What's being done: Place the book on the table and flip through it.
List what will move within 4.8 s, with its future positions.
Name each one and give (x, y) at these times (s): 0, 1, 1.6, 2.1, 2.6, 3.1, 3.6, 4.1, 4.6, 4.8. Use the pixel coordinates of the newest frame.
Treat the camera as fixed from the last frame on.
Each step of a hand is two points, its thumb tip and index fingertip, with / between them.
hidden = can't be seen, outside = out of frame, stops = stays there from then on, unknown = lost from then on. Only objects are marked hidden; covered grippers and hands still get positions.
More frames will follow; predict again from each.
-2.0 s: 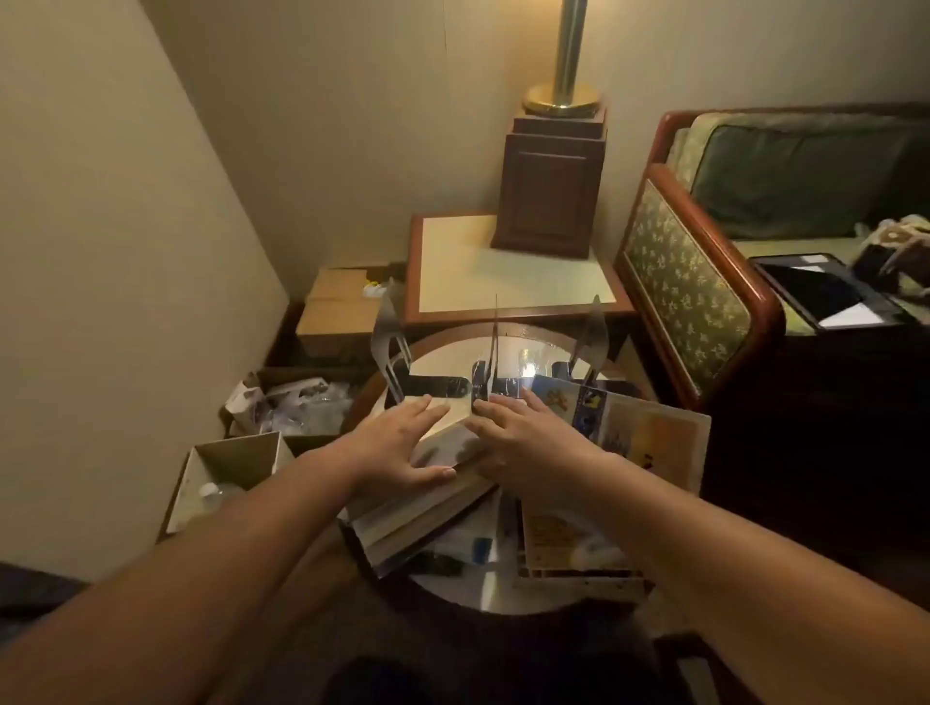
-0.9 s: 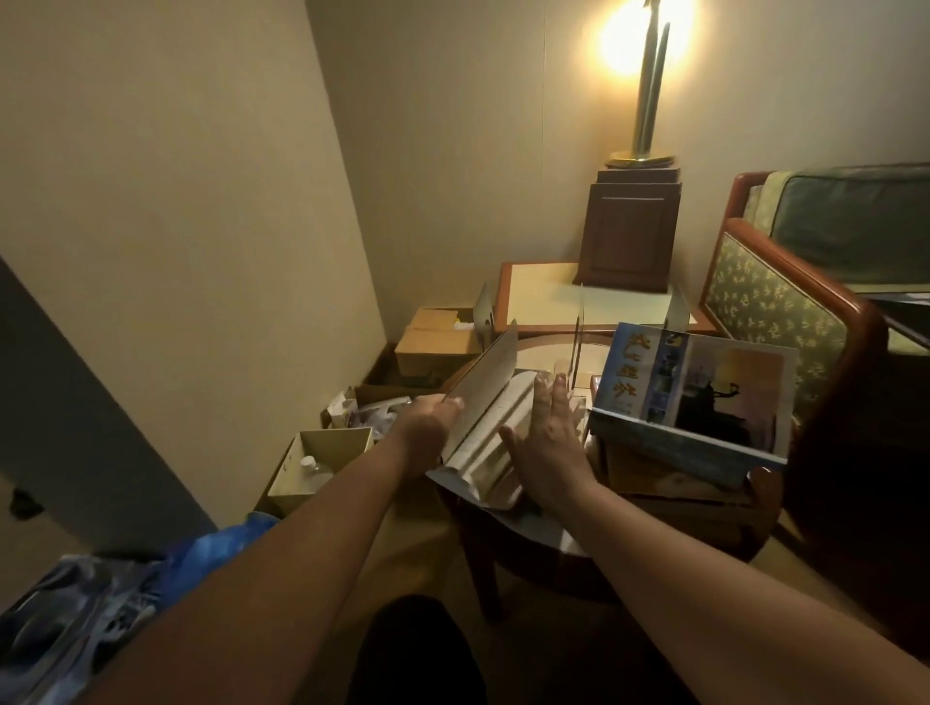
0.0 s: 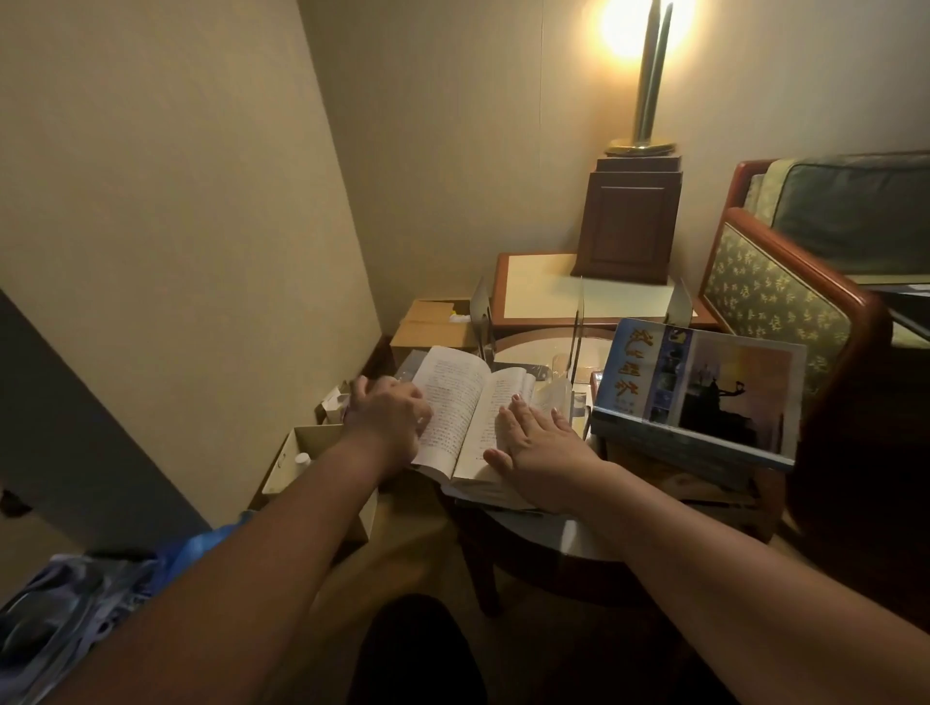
left hand: (420, 423)/(433, 407) (493, 400)/(469, 412) (483, 430)/(457, 388) (470, 437)/(457, 387) (432, 401)/(416, 364) (421, 429)/(426, 394) (438, 417)/(444, 409) (480, 398)/(451, 396) (436, 409)/(408, 384) (425, 423)/(394, 411)
right hand: (485, 448)/(502, 402) (483, 457)/(504, 406) (486, 462)/(502, 409) (469, 463)/(498, 404) (455, 494)/(470, 424) (491, 458)/(507, 451) (498, 467)/(499, 407) (477, 446)/(499, 402) (476, 455)/(499, 403) (478, 457)/(499, 402)

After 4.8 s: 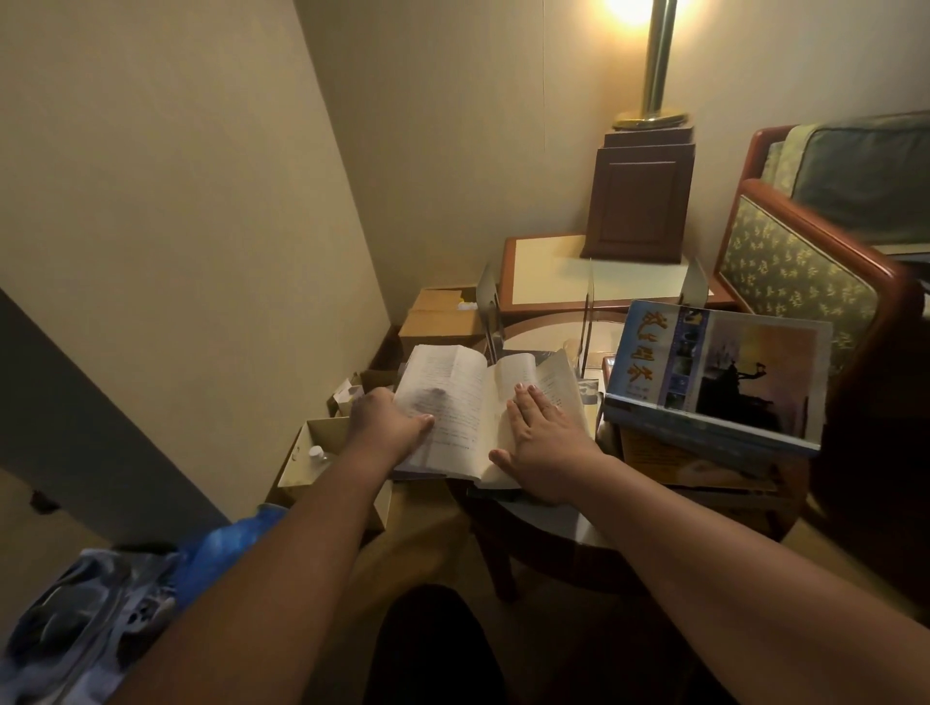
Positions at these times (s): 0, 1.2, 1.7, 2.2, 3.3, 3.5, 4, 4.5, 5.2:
gray paperback book: (487, 416) (484, 421) (502, 423) (501, 423) (499, 422) (499, 421) (503, 419) (500, 417) (511, 407)
left hand: (434, 416)/(402, 404) (468, 432)/(464, 382) (504, 436)/(484, 402) (496, 425)/(479, 387) (476, 448)/(466, 409) (473, 443)/(463, 410) (481, 405)/(462, 385) (490, 447)/(483, 403) (527, 416)/(506, 380)
right hand: (489, 448)/(508, 391) (491, 448)/(507, 391) (511, 452)/(526, 394) (513, 427)/(525, 385) (510, 425)/(517, 385) (510, 427)/(517, 387) (510, 425)/(518, 386) (511, 425)/(518, 386) (520, 445)/(546, 393)

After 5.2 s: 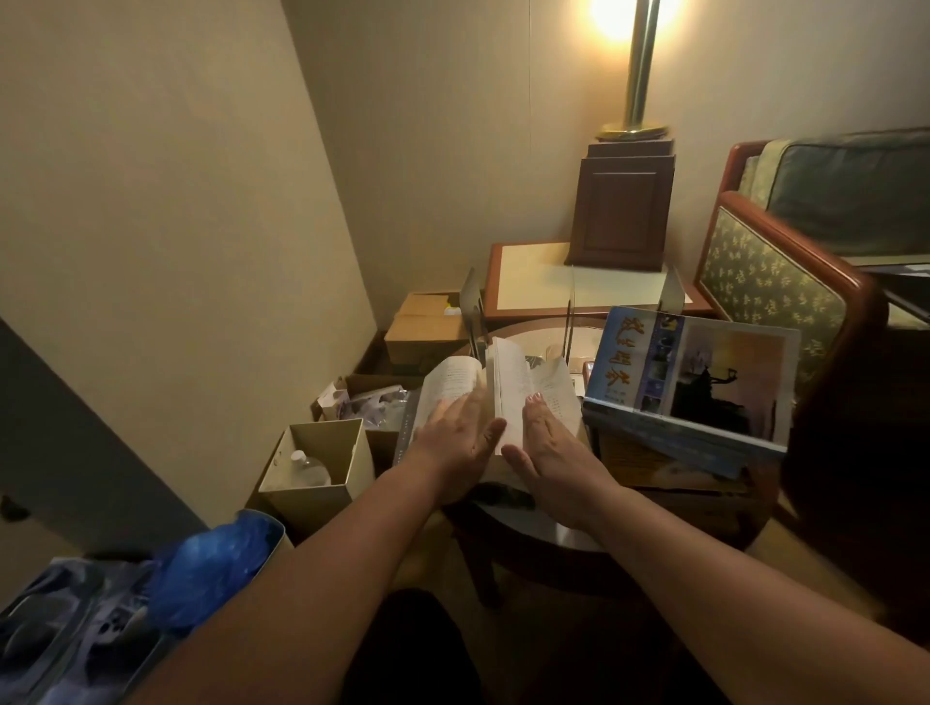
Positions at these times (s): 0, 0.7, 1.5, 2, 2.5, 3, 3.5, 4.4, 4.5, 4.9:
gray paperback book: (491, 410) (487, 403) (484, 417) stops
left hand: (506, 419)/(486, 383) (486, 450)/(503, 426) (420, 462)/(425, 444) (429, 453)/(461, 404) (419, 481)/(449, 435) (445, 416)/(441, 418) (448, 435)/(437, 399) (463, 432)/(438, 403) (470, 450)/(444, 417) (473, 403)/(449, 385)
right hand: (499, 448)/(526, 396) (506, 475)/(522, 387) (486, 479)/(503, 408) (489, 482)/(501, 411) (482, 484)/(500, 411) (489, 436)/(493, 420) (478, 430)/(484, 392) stops

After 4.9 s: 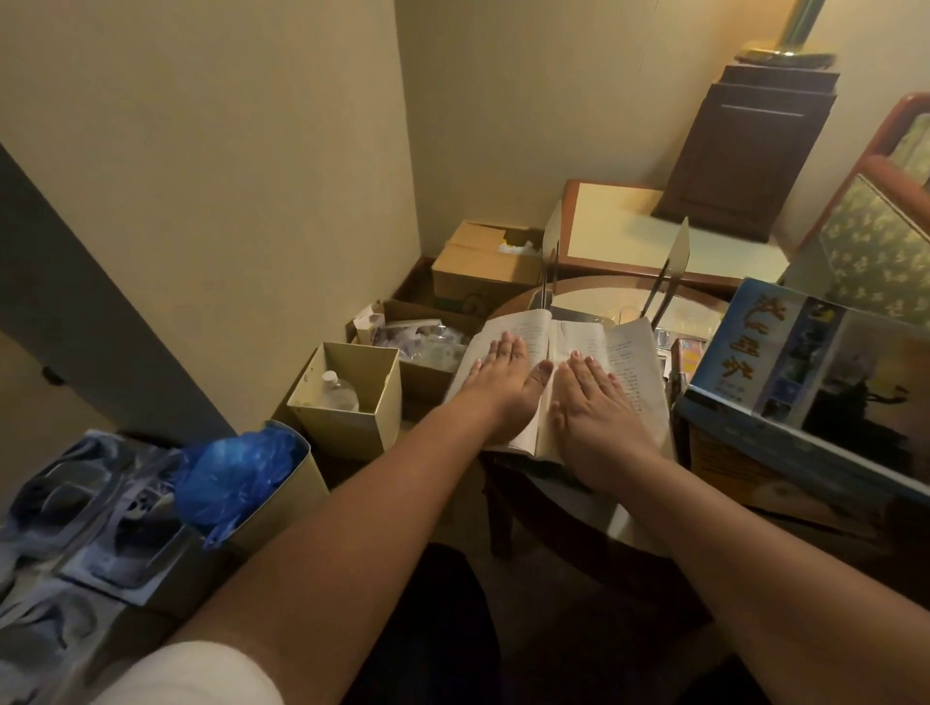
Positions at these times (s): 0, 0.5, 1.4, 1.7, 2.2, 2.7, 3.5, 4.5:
gray paperback book: (549, 387) (549, 390) (544, 387) (559, 377) (562, 385) (568, 384) (556, 396) (550, 394)
left hand: (548, 365)/(519, 337) (547, 338)/(520, 315) (538, 392)/(511, 342) (534, 394)/(537, 348) (547, 435)/(570, 341) (558, 443)/(590, 366) (499, 421)/(519, 381) (455, 431)/(495, 391)
right hand: (553, 399)/(566, 356) (553, 399)/(566, 355) (555, 388)/(564, 345) (578, 395)/(606, 349) (535, 454)/(586, 351) (545, 446)/(580, 346) (543, 465)/(576, 377) (548, 471)/(573, 380)

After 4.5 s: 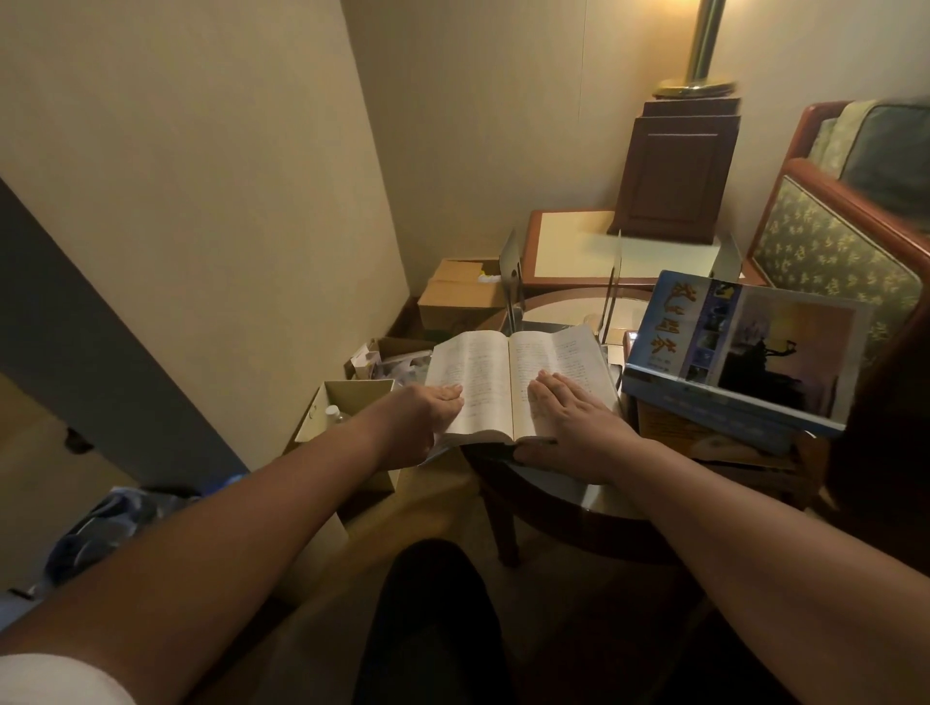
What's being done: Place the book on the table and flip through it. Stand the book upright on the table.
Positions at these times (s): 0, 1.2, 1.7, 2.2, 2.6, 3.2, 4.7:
gray paperback book: (511, 387) (508, 389) (512, 386) (511, 388) (510, 387) (511, 380) (549, 373)
left hand: (436, 429)/(467, 390) (487, 393)/(473, 360) (492, 367)/(479, 341) (490, 349)/(478, 327) (479, 396)/(467, 364) (469, 384)/(412, 354) (535, 403)/(542, 371)
right hand: (515, 449)/(531, 374) (504, 380)/(508, 354) (504, 388)/(514, 349) (506, 387)/(517, 351) (505, 389)/(513, 351) (506, 386)/(516, 349) (572, 420)/(577, 356)

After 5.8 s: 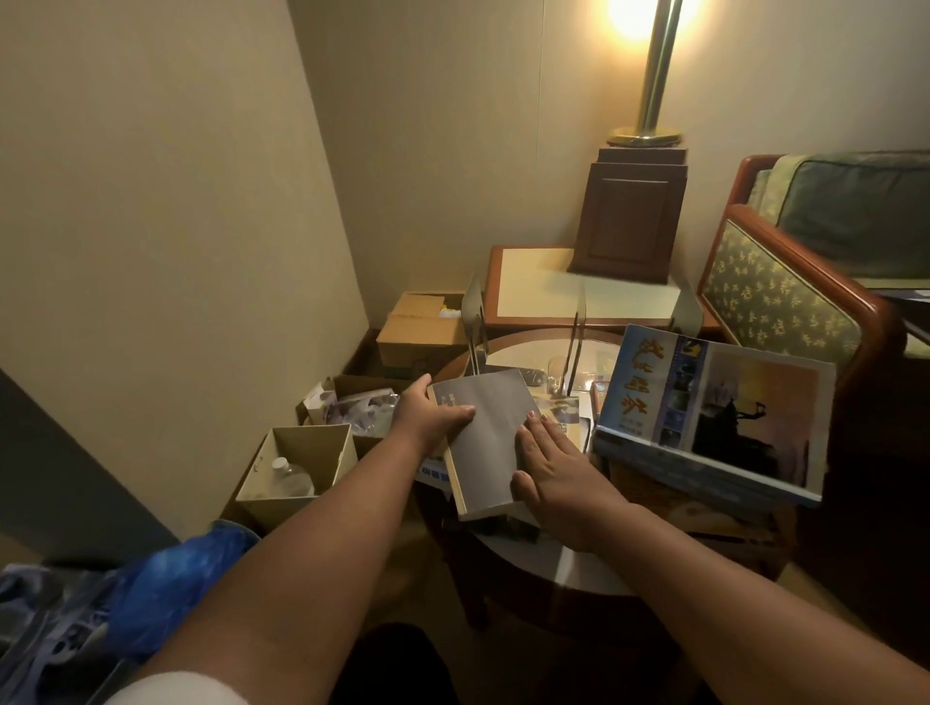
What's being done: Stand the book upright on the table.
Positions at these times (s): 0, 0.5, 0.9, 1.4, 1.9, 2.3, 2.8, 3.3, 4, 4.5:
gray paperback book: (491, 439) (481, 442) (475, 410) (467, 365) (467, 354) (518, 292) (509, 319) (501, 325) (513, 324) (518, 323)
left hand: (473, 406)/(427, 374) (454, 404)/(435, 378) (442, 358)/(433, 318) (441, 334)/(431, 293) (439, 292)/(447, 266) (493, 238)/(497, 211) (493, 283)/(494, 262) (479, 299)/(495, 269) (507, 311)/(518, 269) (509, 318)/(517, 278)
right hand: (513, 467)/(522, 418) (509, 451)/(509, 411) (511, 429)/(521, 399) (514, 453)/(521, 419) (497, 429)/(517, 404) (496, 438)/(514, 455) (496, 454)/(520, 444) (507, 431)/(523, 442) (505, 432)/(521, 439) (507, 431)/(519, 449)

